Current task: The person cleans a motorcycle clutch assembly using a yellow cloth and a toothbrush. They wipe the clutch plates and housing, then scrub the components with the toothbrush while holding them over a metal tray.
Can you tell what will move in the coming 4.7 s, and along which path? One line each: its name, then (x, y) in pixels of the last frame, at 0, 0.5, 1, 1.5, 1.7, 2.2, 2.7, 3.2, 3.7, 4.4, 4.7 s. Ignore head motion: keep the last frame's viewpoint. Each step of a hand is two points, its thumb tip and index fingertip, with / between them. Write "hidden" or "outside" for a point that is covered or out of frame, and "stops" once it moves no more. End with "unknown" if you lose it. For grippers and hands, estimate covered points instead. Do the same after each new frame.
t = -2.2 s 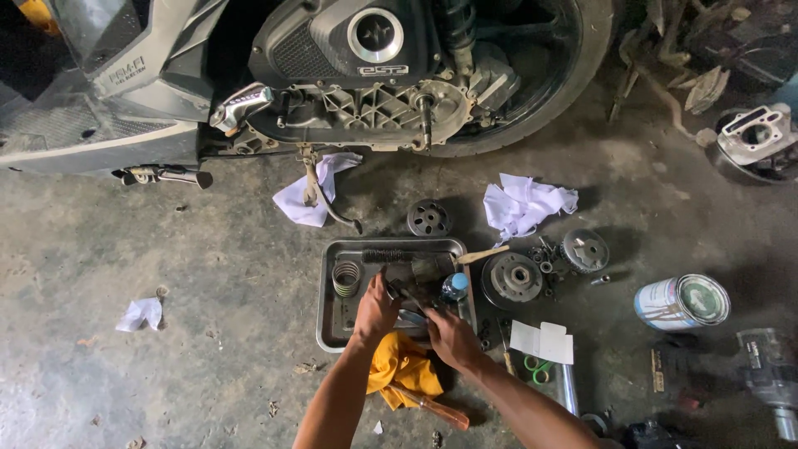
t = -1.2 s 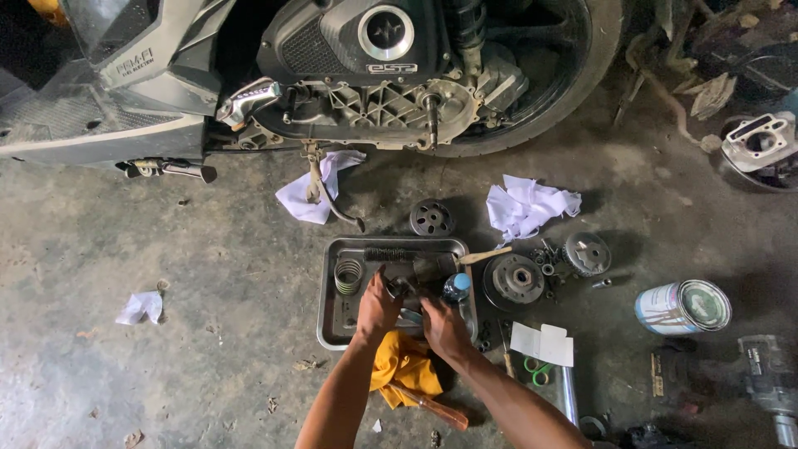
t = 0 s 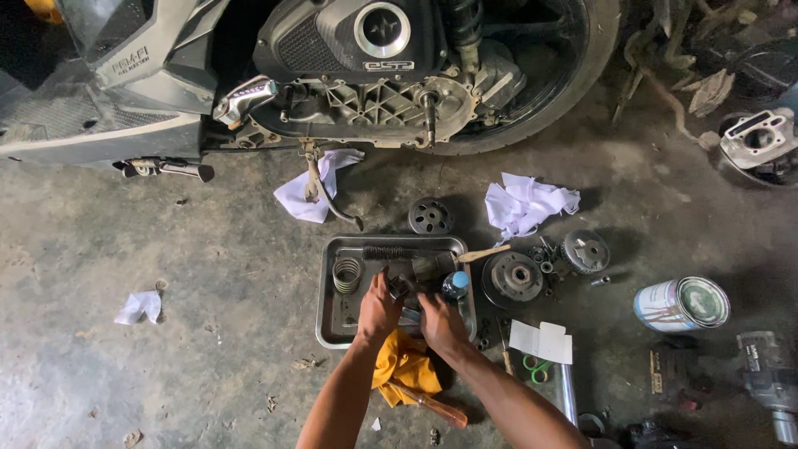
right hand: (428, 314)/(420, 298) (422, 309)/(414, 297) (420, 310)/(412, 302) (416, 312)/(409, 303) (420, 313)/(412, 302) (425, 312)/(416, 292) (427, 316)/(420, 306) (422, 307)/(418, 308) (414, 308)/(407, 295) (413, 312)/(405, 303) (410, 313)/(401, 304)

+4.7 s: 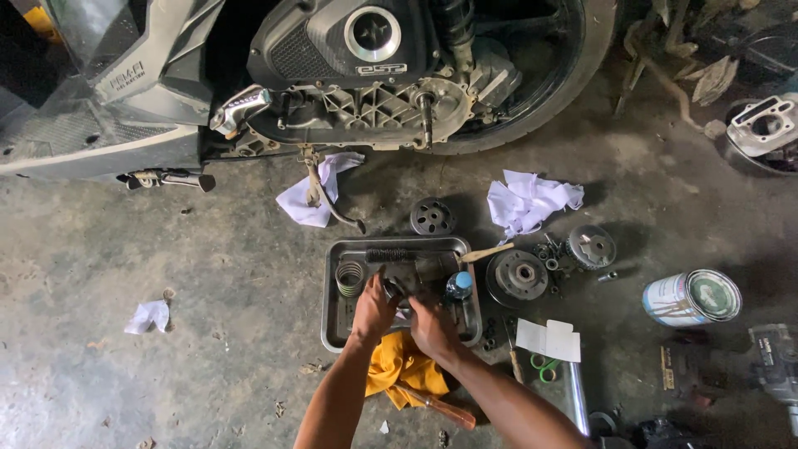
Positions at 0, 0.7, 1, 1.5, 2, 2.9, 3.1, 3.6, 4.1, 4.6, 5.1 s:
right hand: (415, 315)/(406, 305) (420, 313)/(413, 302) (414, 315)/(407, 302) (416, 317)/(409, 304) (423, 314)/(413, 301) (423, 319)/(415, 303) (427, 327)/(417, 309) (423, 323)/(419, 307) (418, 315)/(412, 302) stops

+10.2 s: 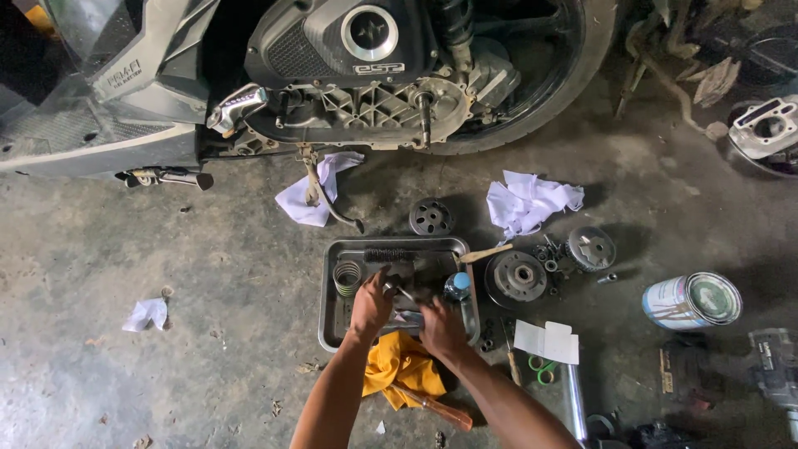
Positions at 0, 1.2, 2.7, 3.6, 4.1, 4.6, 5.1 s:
white toothbrush: (411, 297) (407, 304) (426, 287) (412, 289) (412, 296) (404, 304) (398, 307)
right hand: (423, 324)/(419, 307) (417, 317)/(414, 318) (435, 309)/(432, 304) (430, 311)/(424, 300) (432, 317)/(425, 304) (416, 314)/(410, 311) (405, 314)/(409, 320)

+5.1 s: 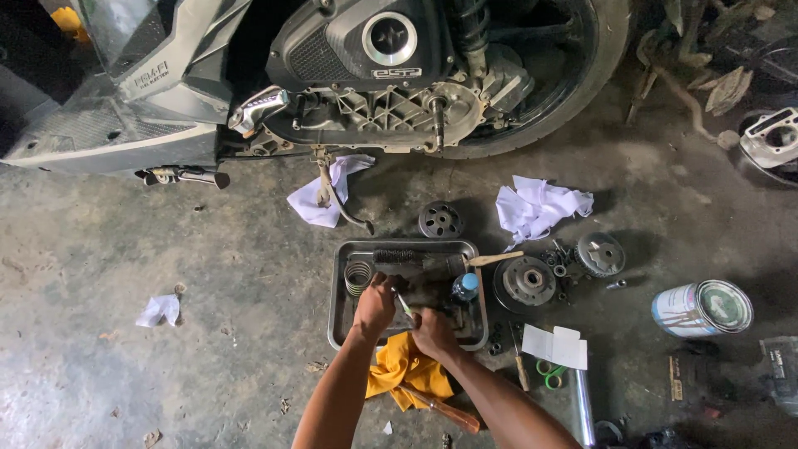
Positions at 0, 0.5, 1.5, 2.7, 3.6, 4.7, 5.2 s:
white toothbrush: (407, 309) (406, 310) (421, 298) stops
right hand: (413, 316)/(417, 322) (409, 318)/(412, 327) (440, 311)/(432, 302) (430, 315)/(429, 310) (432, 313)/(434, 312) stops

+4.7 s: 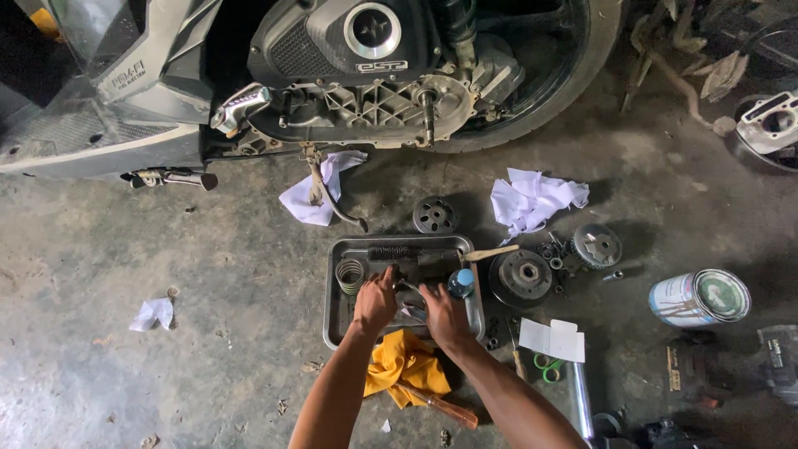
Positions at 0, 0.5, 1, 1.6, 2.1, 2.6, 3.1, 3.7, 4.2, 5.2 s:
right hand: (429, 305)/(423, 300) (430, 304)/(427, 303) (424, 313)/(422, 316) (421, 310)/(423, 316) (413, 309)/(417, 320) (417, 311)/(417, 320) (426, 313)/(427, 316) (430, 305)/(431, 299) (430, 308)/(432, 301) (427, 310)/(433, 308)

